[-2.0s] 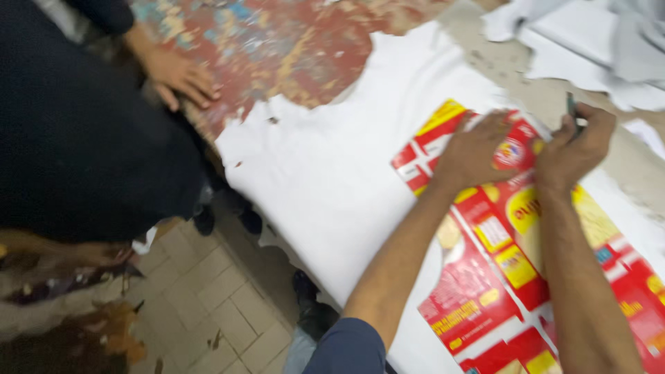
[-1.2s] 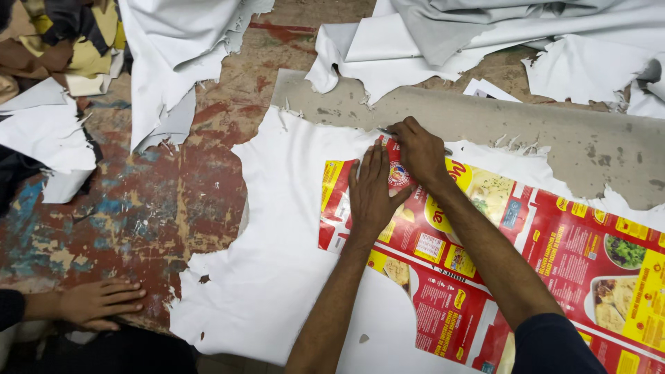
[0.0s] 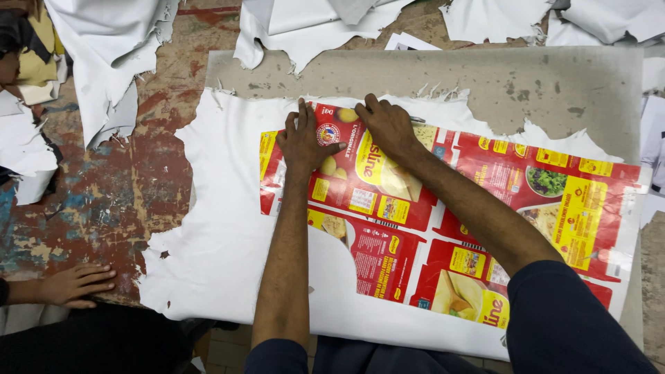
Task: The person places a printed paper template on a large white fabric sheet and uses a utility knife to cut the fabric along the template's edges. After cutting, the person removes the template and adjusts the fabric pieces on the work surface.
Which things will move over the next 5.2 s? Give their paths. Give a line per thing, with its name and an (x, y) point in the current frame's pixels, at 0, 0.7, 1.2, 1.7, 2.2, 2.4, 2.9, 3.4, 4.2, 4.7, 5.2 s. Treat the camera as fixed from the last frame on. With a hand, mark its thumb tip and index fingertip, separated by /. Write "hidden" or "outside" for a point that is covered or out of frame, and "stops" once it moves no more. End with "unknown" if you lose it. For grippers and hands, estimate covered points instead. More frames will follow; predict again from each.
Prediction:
teal utility knife: (393, 114) (477, 135) (538, 151) (591, 159) outside outside (493, 109) (445, 97) outside (613, 229) (417, 134)
left hand: (346, 150)/(310, 106) (344, 150)/(307, 107) (341, 151)/(306, 108) (342, 152)/(307, 108) (342, 150)/(308, 106) (340, 150)/(306, 107) (341, 152)/(305, 110) (341, 154)/(305, 111) (353, 150)/(322, 101) (361, 147)/(326, 101) (353, 141)/(316, 110)
right hand: (369, 119)/(364, 108) (454, 139)/(447, 124) (510, 151)/(500, 135) (560, 162)/(547, 146) (656, 174)/(632, 156) (658, 146)/(645, 135) (485, 117)/(499, 96) (441, 103)/(448, 94) outside outside (423, 143)/(413, 132)

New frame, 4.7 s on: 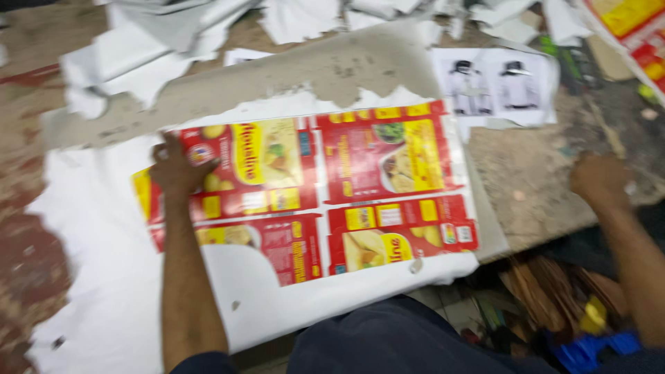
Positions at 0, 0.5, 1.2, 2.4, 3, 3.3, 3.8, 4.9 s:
teal utility knife: (424, 158) (248, 133) (175, 125) (324, 115) (417, 105) (445, 92) (280, 105) (464, 200)
narrow ragged white fabric strip: hidden hidden hidden hidden hidden (299, 109) (302, 107) (419, 75)
left hand: (219, 166)/(165, 133) (204, 162)/(152, 144) (198, 159)/(150, 141) (200, 162)/(156, 143) (200, 164)/(156, 146) (199, 166)/(153, 147) (197, 168)/(151, 148) (204, 165)/(165, 147)
right hand: (571, 167)/(577, 168) (256, 139)/(246, 133) (162, 130)/(157, 125) (314, 123)/(303, 113) (405, 112)/(396, 104) (432, 100)/(419, 96) (287, 113)/(288, 101) (455, 201)/(464, 184)

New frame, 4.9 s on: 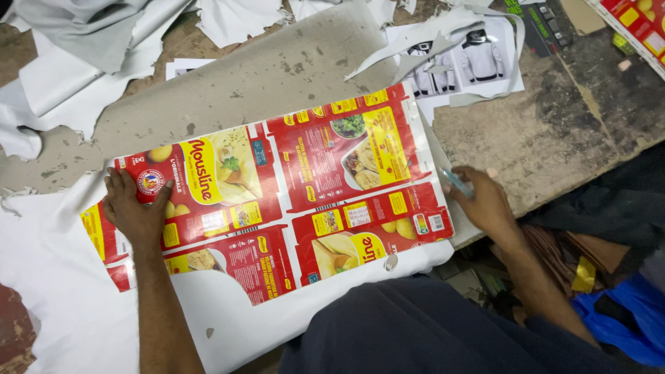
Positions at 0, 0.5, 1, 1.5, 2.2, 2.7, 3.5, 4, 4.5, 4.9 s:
teal utility knife: (457, 184) (429, 231) (382, 229) (166, 219) (107, 171) (114, 133) (95, 149) (159, 156) stops
red and yellow printed paper template: (283, 203) (273, 205) (283, 209) (265, 213) (280, 212) stops
large white fabric sheet: (218, 249) (205, 265) (230, 261) (218, 265) (235, 268) stops
left hand: (171, 183)/(121, 169) (204, 226)/(186, 211) (140, 263)/(130, 241) (111, 236)/(100, 225) (93, 232)/(51, 203) (85, 232)/(46, 203) (91, 234)/(43, 207) (90, 242)/(64, 226) (119, 255)/(79, 224) (116, 262)/(107, 249)
right hand: (449, 185)/(456, 166) (435, 239)/(431, 222) (383, 233)/(375, 217) (172, 218)/(155, 210) (104, 193)/(90, 195) (124, 173)/(110, 176) (101, 154)/(96, 148) (105, 218)/(100, 177) (125, 205)/(101, 183) (182, 146)/(176, 142)

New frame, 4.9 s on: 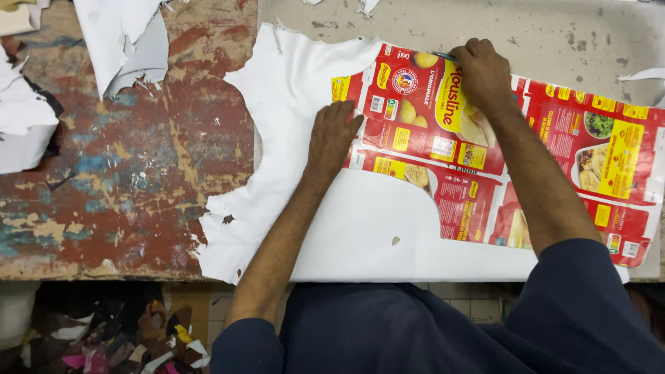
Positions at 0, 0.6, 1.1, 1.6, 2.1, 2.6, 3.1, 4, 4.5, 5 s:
teal utility knife: (457, 60) (414, 198) (407, 198) (406, 197) (411, 198) (437, 209) (451, 225) (452, 262) (453, 258) (645, 259)
left hand: (354, 130)/(359, 115) (359, 154)/(358, 137) (358, 155)/(359, 141) (359, 154)/(359, 140) (359, 154)/(360, 140) (359, 154)/(361, 141) (360, 153)/(362, 139) (364, 148)/(369, 131) (365, 145)/(369, 130) (365, 146)/(357, 128)
right hand: (459, 64)/(457, 57) (414, 200)/(398, 188) (405, 196)/(391, 185) (403, 195)/(390, 184) (407, 196)/(394, 185) (434, 208)/(420, 194) (445, 224)/(437, 209) (441, 259)/(446, 238) (443, 257)/(448, 237) (610, 252)/(637, 257)

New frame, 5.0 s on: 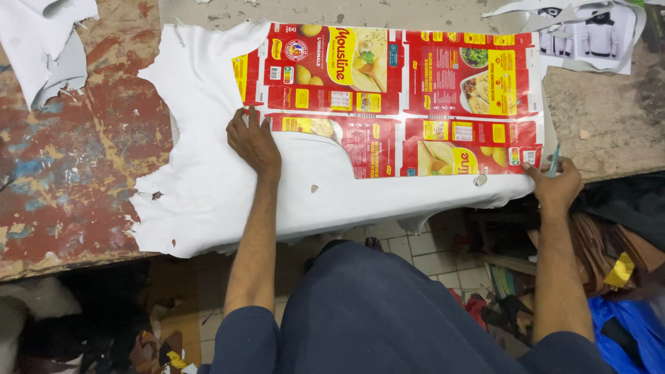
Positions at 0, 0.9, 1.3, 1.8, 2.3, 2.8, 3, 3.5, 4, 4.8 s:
teal utility knife: (554, 161) (556, 160) (555, 161) (556, 159) (490, 161) (384, 170) (398, 170) (458, 169) (571, 170) (511, 161)
left hand: (267, 122)/(252, 107) (267, 119)/(254, 108) (268, 118)/(255, 108) (268, 117)/(255, 108) (318, 129)/(307, 112) (363, 155)/(359, 137) stops
right hand: (529, 167)/(553, 164) (536, 162)/(541, 164) (535, 163)/(540, 164) (535, 161)/(543, 162) (489, 171)/(486, 161) (388, 174)/(379, 167) (387, 177)/(380, 169) (447, 176)/(439, 166) (563, 179)/(550, 168) (516, 162)/(522, 150)

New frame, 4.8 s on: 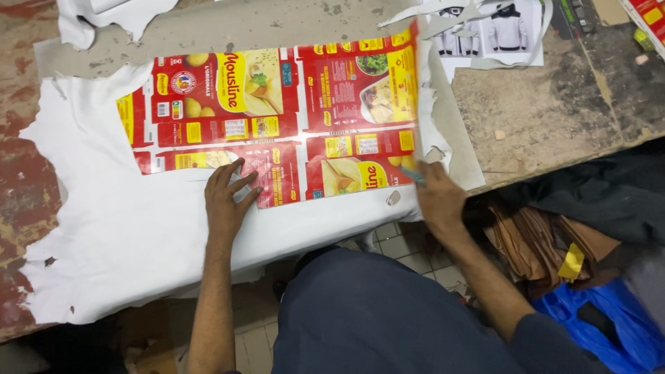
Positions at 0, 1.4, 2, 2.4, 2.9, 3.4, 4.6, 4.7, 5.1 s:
teal utility knife: (414, 176) (396, 178) (392, 188) (394, 189) (427, 96) (405, 53) (430, 195) (431, 199) (437, 196)
left hand: (261, 192)/(255, 175) (401, 105)/(400, 68) (409, 109)/(404, 61) (407, 110)/(408, 63) (403, 111)/(401, 63) (400, 113)/(396, 62) stops
right hand: (419, 176)/(422, 164) (401, 184)/(406, 163) (404, 192)/(406, 165) (407, 194)/(407, 167) (425, 102)/(431, 88) (405, 59)/(407, 46) (428, 208)/(432, 189) (429, 215)/(435, 194) (446, 202)/(445, 186)

